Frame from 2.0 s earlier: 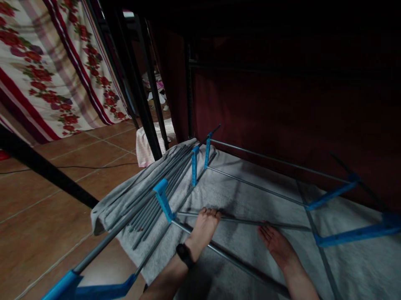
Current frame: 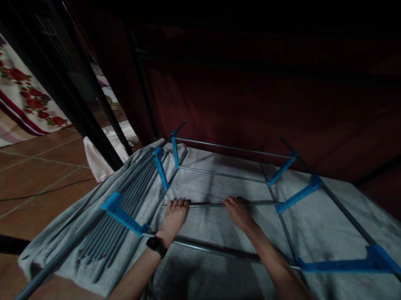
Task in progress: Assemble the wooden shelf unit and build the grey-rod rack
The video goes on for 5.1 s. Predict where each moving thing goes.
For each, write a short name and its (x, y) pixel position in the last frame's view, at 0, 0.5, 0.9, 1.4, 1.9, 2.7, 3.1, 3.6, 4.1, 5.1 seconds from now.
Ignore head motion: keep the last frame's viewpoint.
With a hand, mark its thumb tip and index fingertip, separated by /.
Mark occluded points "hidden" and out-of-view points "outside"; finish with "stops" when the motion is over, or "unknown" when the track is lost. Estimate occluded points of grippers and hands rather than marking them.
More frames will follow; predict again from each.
grey metal rod: (219, 204) (209, 202) (215, 201) (217, 196) (230, 189) (229, 178) (228, 171) (227, 165) (228, 164) (233, 159)
grey-rod rack frame with blue connectors: (219, 207) (219, 207) (219, 207) (219, 207) (219, 207) (219, 207) (220, 195) (219, 196) (220, 197) (219, 200)
left hand: (182, 208)/(189, 203) (170, 203)/(175, 199) (177, 200)/(183, 196) (184, 200)/(187, 196) (201, 188)/(204, 183) (177, 167)/(172, 159) (176, 160)/(172, 150) (177, 154)/(173, 149) stops
right hand: (230, 208)/(223, 207) (216, 205)/(212, 204) (222, 206)/(217, 204) (226, 199)/(222, 198) (224, 193)/(219, 189) (219, 178)/(215, 175) (214, 167)/(211, 165) (212, 163)/(208, 161) (212, 163)/(209, 160) (211, 158)/(208, 156)

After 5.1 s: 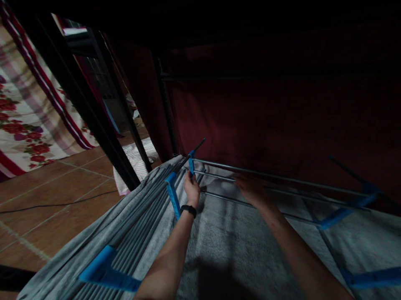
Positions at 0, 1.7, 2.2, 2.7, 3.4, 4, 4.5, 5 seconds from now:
grey metal rod: (266, 187) hidden (255, 183) stops
grey-rod rack frame with blue connectors: (247, 242) (241, 230) (241, 230) (245, 229) stops

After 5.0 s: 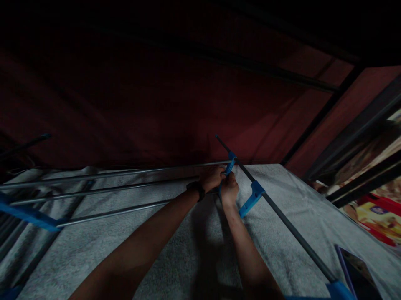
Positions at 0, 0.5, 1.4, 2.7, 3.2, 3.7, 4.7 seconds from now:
grey metal rod: (140, 187) (133, 191) (112, 198) stops
grey-rod rack frame with blue connectors: (160, 238) (154, 253) (150, 246) (152, 248) (150, 249) (147, 247) (139, 254)
right hand: (226, 178)/(225, 175) (218, 192)/(223, 180) (115, 183)/(110, 176) (118, 183)/(116, 174) (113, 184)/(113, 175) (137, 176)/(128, 169) unknown

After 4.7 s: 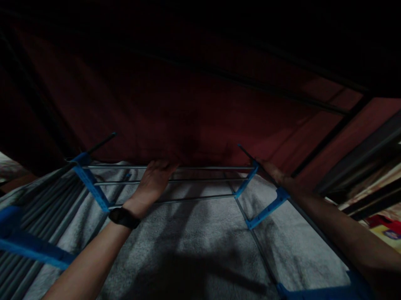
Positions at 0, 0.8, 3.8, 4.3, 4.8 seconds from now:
grey-rod rack frame with blue connectors: (172, 238) (170, 237) (181, 238) (180, 246) (178, 243)

